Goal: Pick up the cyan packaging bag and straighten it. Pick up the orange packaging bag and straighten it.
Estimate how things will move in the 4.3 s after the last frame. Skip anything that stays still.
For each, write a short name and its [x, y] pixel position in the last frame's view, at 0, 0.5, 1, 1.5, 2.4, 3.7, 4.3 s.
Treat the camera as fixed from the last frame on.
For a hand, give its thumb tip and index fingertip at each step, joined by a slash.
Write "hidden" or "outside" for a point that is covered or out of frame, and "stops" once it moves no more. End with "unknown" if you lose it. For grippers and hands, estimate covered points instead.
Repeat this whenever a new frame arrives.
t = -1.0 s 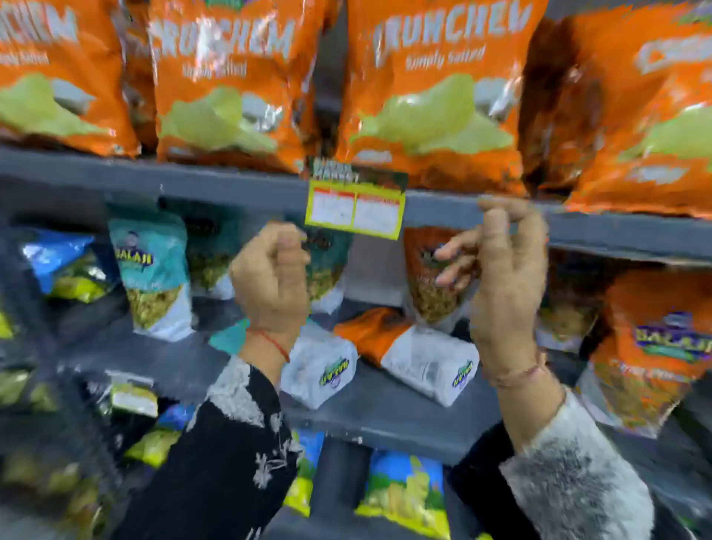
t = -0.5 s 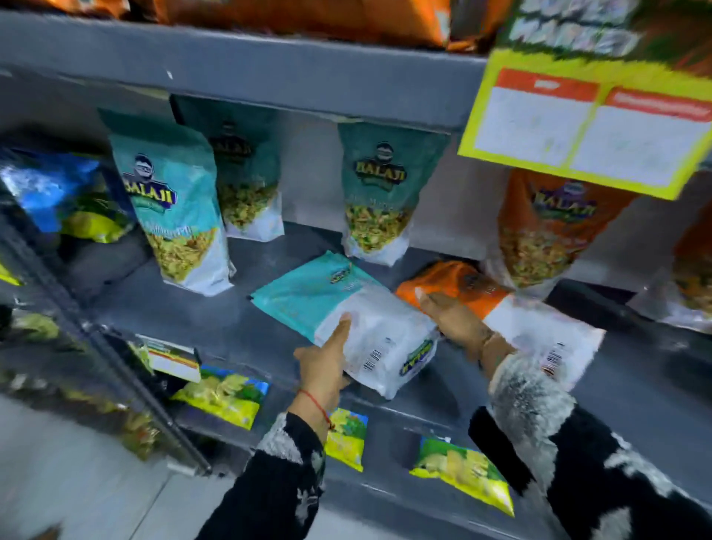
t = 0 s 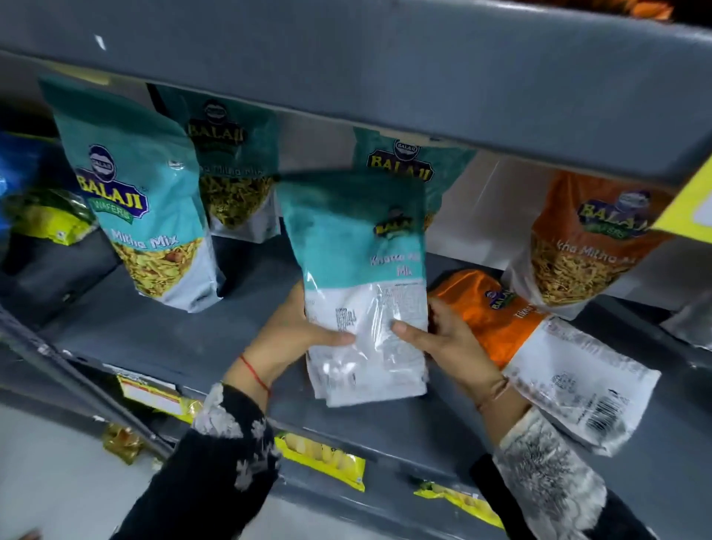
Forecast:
cyan Balaji snack pouch: [358, 284] [372, 238] [357, 257] [367, 238] [374, 258] stops
orange Balaji snack pouch: [545, 354] [545, 354] [545, 354] [545, 354] [552, 377] [611, 296] [600, 288]
left hand: [355, 343]/[343, 281] [338, 307]/[335, 276] [361, 366]/[340, 332] [320, 329]/[320, 294] [582, 392]/[573, 395] [517, 367]/[507, 342] [508, 351]/[506, 347]
right hand: [392, 329]/[394, 305] [370, 311]/[404, 291] [342, 359]/[377, 307] [400, 326]/[398, 320] [595, 362]/[571, 359] [597, 414]/[608, 376] [607, 387]/[610, 384]

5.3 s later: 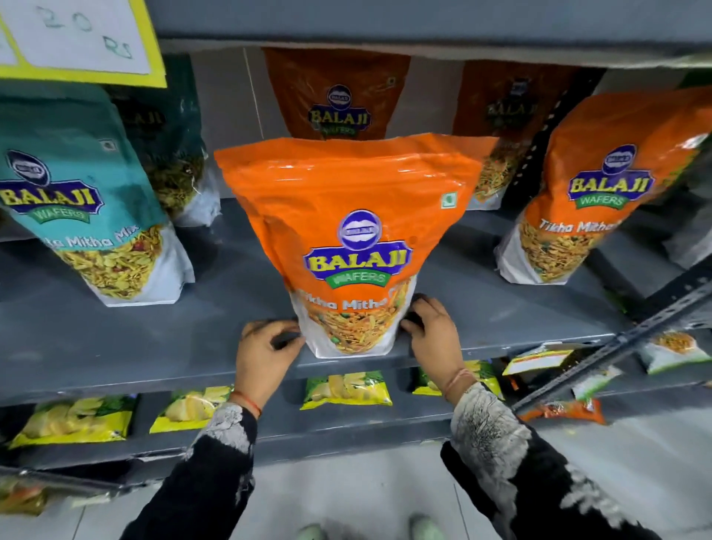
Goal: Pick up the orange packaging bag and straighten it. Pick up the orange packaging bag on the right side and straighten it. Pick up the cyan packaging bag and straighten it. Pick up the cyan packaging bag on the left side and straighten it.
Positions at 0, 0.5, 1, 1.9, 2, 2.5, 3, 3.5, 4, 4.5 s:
cyan Balaji snack pouch: [78, 206] [78, 206] [78, 206] [78, 206] [78, 206] [81, 195] [53, 257] [36, 259] stops
orange Balaji snack pouch: [356, 247] [340, 257] [340, 257] [340, 257] [340, 257] [340, 257] [340, 257] [340, 257] hidden hidden
orange Balaji snack pouch: [595, 189] [595, 189] [615, 237] [612, 295] [612, 295] hidden hidden hidden hidden hidden
left hand: [295, 338]/[297, 325] [486, 246]/[482, 250] [513, 331]/[533, 297] [221, 348]/[210, 342] [168, 339]/[132, 328] [121, 304]/[116, 253] [96, 368]/[82, 313] outside outside outside

